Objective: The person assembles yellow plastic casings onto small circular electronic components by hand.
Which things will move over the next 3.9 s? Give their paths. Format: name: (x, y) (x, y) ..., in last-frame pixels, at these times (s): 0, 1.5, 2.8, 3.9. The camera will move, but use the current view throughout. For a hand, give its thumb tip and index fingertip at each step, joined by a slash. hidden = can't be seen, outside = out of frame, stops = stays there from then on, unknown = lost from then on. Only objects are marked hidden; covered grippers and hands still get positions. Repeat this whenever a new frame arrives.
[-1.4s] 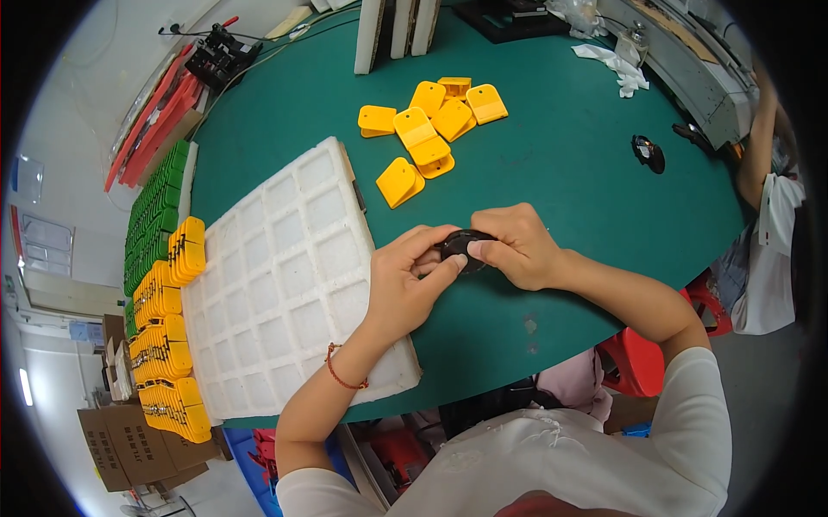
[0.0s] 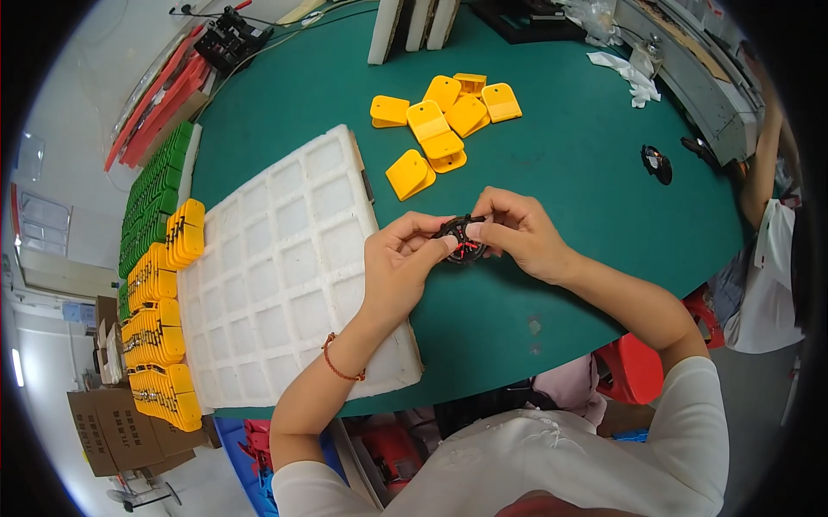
black watch case with red dial: (462, 240) (458, 229) (443, 213) (417, 215)
yellow plastic casing: (467, 115) (454, 123) (492, 173) (466, 230)
yellow plastic casing: (501, 102) hidden (495, 155) (507, 161)
yellow plastic casing: (470, 84) hidden (501, 130) (504, 131)
left hand: (449, 241)/(451, 223) (446, 226)/(448, 212) (435, 221)/(426, 200) (424, 219)/(415, 182)
right hand: (471, 230)/(479, 233) (431, 122)/(426, 83) (510, 176)/(509, 151) (472, 247)/(471, 214)

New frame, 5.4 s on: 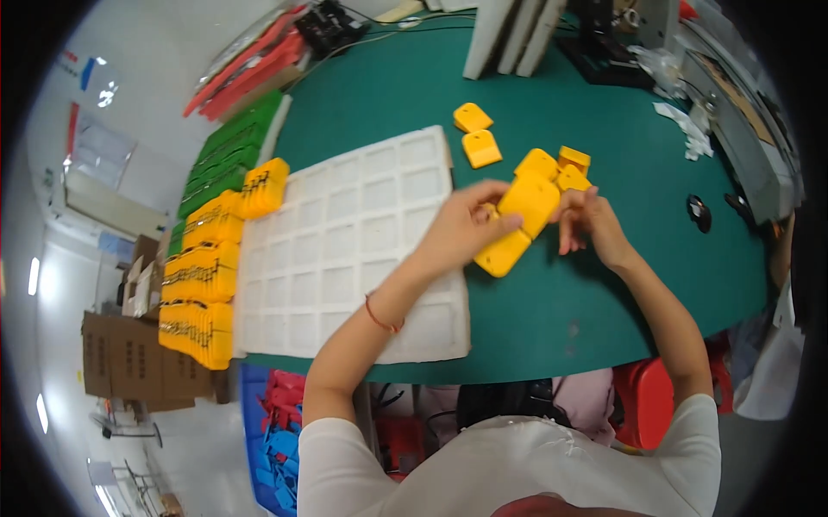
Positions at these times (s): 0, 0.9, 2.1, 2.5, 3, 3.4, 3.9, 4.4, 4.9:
black round watch case: (699, 212) (699, 212) (680, 187) (564, 172) (528, 216) (534, 213) (535, 221) stops
yellow plastic casing: (528, 204) (279, 176) (306, 171) stops
left hand: (519, 220)/(512, 197) (281, 177)/(262, 165) (655, 187)/(670, 172) (551, 189)/(553, 149) (520, 241)/(511, 188) (509, 213)/(521, 195) (516, 222)/(527, 201) unknown
right hand: (586, 186)/(557, 219) (554, 201)/(550, 216) (576, 157)/(553, 162) (587, 162)/(567, 173) (545, 216)/(544, 215) (554, 211)/(557, 208) (553, 219)/(557, 217) stops

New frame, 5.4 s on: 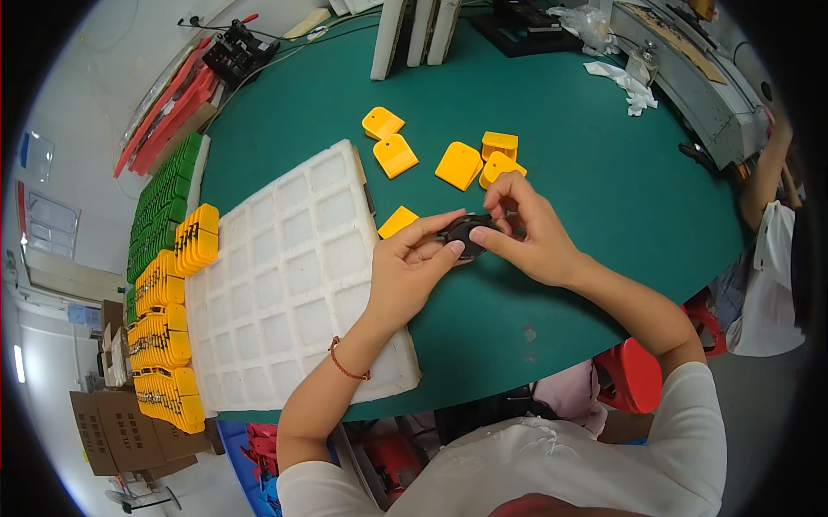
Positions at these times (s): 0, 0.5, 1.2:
black round watch case: (468, 235) (471, 243) (475, 264)
left hand: (458, 247)/(462, 216) (459, 256)/(468, 229) (464, 268)/(466, 251)
right hand: (477, 233)/(497, 213) (480, 259)/(486, 239) (486, 267)/(494, 259)

